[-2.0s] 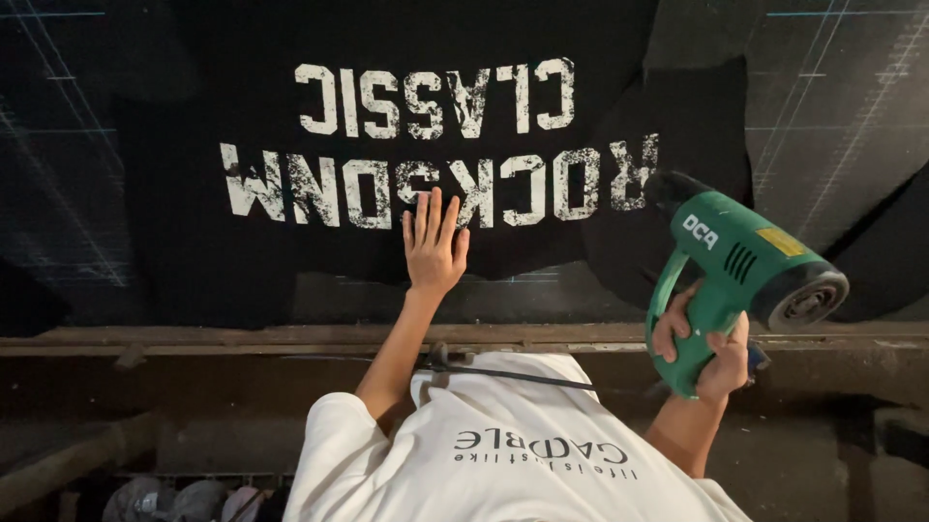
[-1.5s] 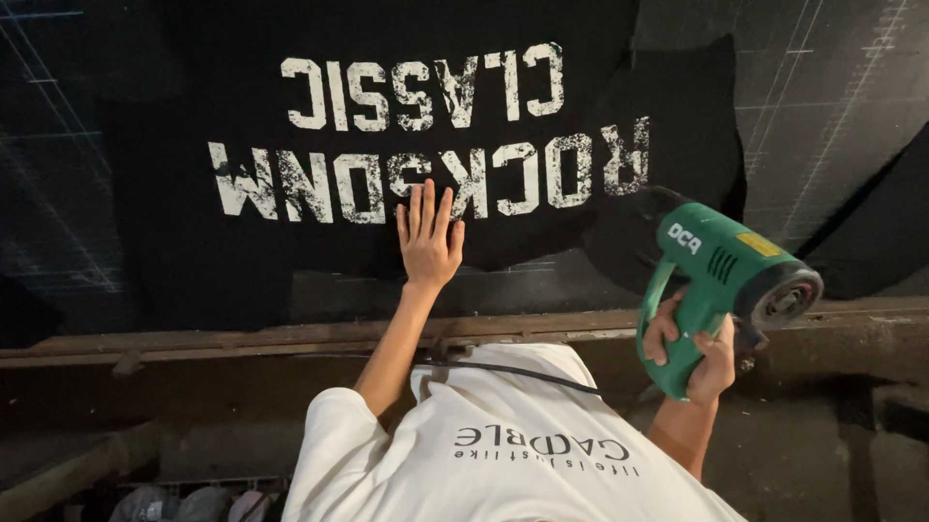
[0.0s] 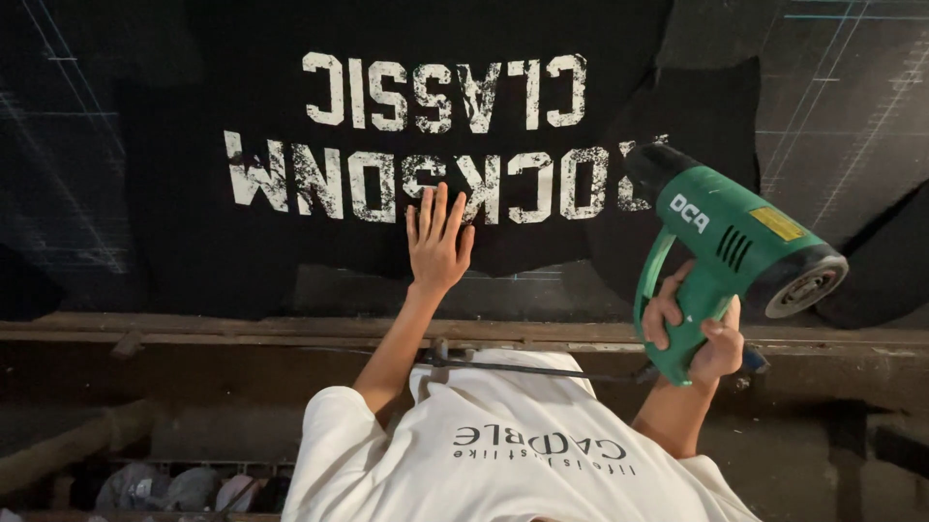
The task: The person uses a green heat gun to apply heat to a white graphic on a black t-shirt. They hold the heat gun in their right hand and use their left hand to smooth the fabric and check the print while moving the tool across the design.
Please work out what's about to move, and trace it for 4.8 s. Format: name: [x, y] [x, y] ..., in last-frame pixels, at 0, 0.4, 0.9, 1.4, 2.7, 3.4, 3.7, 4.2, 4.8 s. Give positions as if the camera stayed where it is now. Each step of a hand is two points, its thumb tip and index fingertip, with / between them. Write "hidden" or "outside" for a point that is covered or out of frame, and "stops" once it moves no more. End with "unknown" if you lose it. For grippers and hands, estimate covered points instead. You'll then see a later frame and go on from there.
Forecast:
green heat gun: [727, 249] [756, 248] [749, 271] [745, 290] [730, 258] [741, 280] [706, 296] [639, 276] [600, 213]
left hand: [473, 224]/[466, 195] [473, 224]/[466, 195] [473, 223]/[467, 194] [475, 224]/[468, 193] [473, 225]/[466, 195] [477, 221]/[469, 190] [479, 224]/[470, 191] [442, 219]/[431, 185] [264, 57]/[232, 4]
right hand: [705, 325]/[677, 274] [720, 319]/[702, 271] [717, 338]/[697, 297] [717, 359]/[697, 315] [705, 337]/[680, 284] [710, 353]/[693, 308] [678, 364]/[661, 319] [623, 353]/[600, 301] [592, 296]/[566, 232]

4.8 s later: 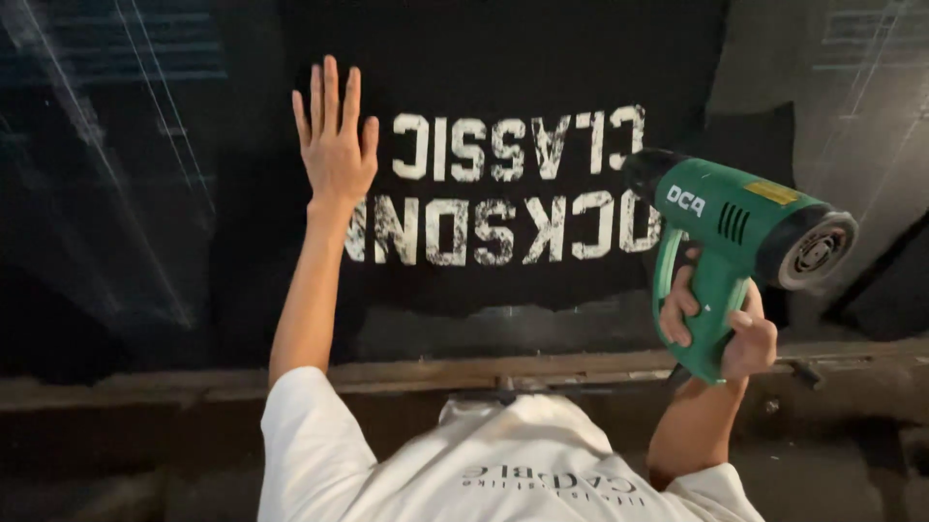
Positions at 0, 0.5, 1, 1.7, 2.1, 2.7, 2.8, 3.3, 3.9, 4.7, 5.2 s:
green heat gun: [730, 236] [753, 179] [776, 178] [780, 167] [778, 174] [755, 212] [748, 218] [753, 220] [754, 222] [784, 172] [790, 185]
right hand: [735, 311]/[689, 256] [753, 264]/[697, 198] [792, 240]/[720, 201] [799, 233]/[723, 189] [792, 244]/[724, 195] [773, 276]/[710, 229] [769, 284]/[704, 236] [776, 288]/[705, 236] [778, 293]/[707, 240] [789, 248]/[722, 194] [789, 262]/[730, 205]

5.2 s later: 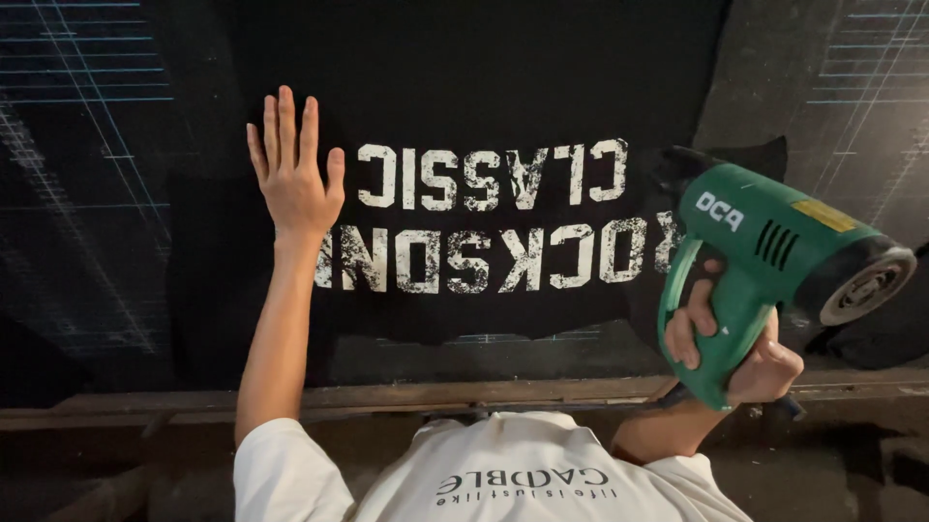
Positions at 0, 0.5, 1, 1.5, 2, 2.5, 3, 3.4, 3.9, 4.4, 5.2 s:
green heat gun: [766, 255] [733, 286] [713, 269] [686, 255] [694, 254] [693, 278] [684, 299] [685, 295] [685, 261] [651, 252] [620, 299]
right hand: [762, 340]/[705, 268] [747, 369]/[684, 295] [728, 354]/[662, 281] [703, 340]/[637, 271] [704, 340]/[644, 270] [704, 362]/[644, 290] [700, 385]/[640, 310] [697, 381]/[638, 306] [692, 347]/[639, 274] [664, 341]/[608, 268] [639, 382]/[584, 310]

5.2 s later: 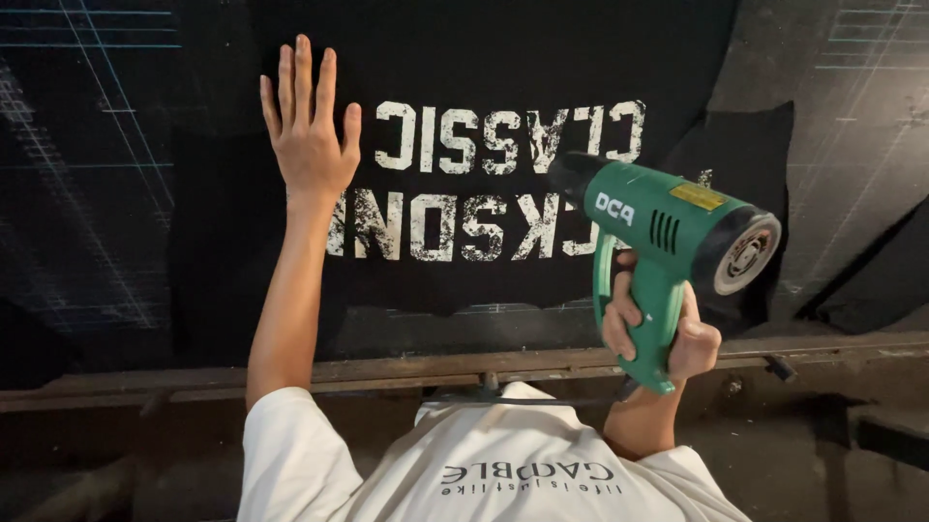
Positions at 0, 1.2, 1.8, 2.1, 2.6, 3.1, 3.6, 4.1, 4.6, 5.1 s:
green heat gun: [659, 245] [651, 224] [675, 204] [667, 228] [652, 257] [650, 223] [671, 197] [658, 244] [651, 224] [613, 196]
right hand: [682, 322]/[619, 261] [670, 308]/[608, 245] [678, 291]/[628, 224] [679, 311]/[619, 245] [672, 334]/[614, 271] [665, 305]/[608, 243] [676, 284]/[621, 220] [675, 326]/[617, 262] [665, 307]/[608, 245] [631, 281]/[575, 219]

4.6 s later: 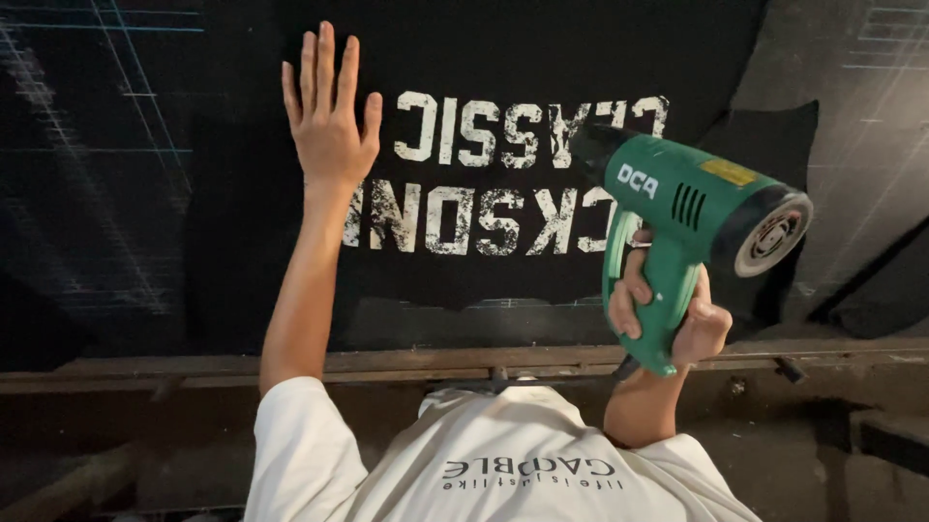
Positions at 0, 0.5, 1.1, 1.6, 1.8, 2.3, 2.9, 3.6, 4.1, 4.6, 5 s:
green heat gun: [681, 220] [643, 191] [617, 213] [634, 226] [629, 236] [589, 247] [604, 217] [597, 198] [554, 199] [552, 203] [549, 220]
right hand: [693, 304]/[634, 241] [661, 277]/[602, 214] [638, 292]/[579, 232] [647, 306]/[594, 245] [645, 315]/[590, 255] [610, 320]/[556, 262] [618, 301]/[565, 236] [601, 288]/[557, 219] [566, 286]/[517, 219] [561, 288]/[517, 224] [561, 303]/[516, 239]

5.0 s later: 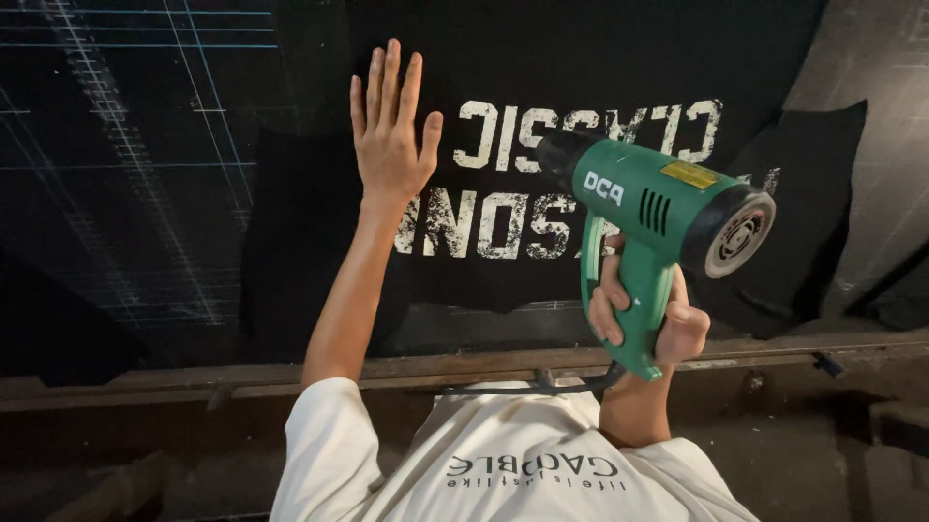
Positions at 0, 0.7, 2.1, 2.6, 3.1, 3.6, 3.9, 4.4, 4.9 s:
green heat gun: [649, 225] [630, 250] [580, 242] [563, 237] [600, 215] [604, 186] [589, 193] [607, 188] [595, 226]
left hand: [437, 110]/[414, 56] [434, 112]/[410, 56] [418, 118]/[401, 64] [394, 130]/[363, 84] [396, 141]/[365, 98] [388, 149]/[356, 104] [391, 150]/[356, 106] [395, 146]/[376, 103] [390, 147]/[371, 104]
right hand: [669, 306]/[608, 244] [660, 324]/[595, 266] [616, 314]/[553, 263] [602, 307]/[538, 254] [627, 290]/[567, 236] [634, 271]/[565, 210] [623, 275]/[557, 218] [631, 273]/[573, 212] [626, 300]/[566, 246]

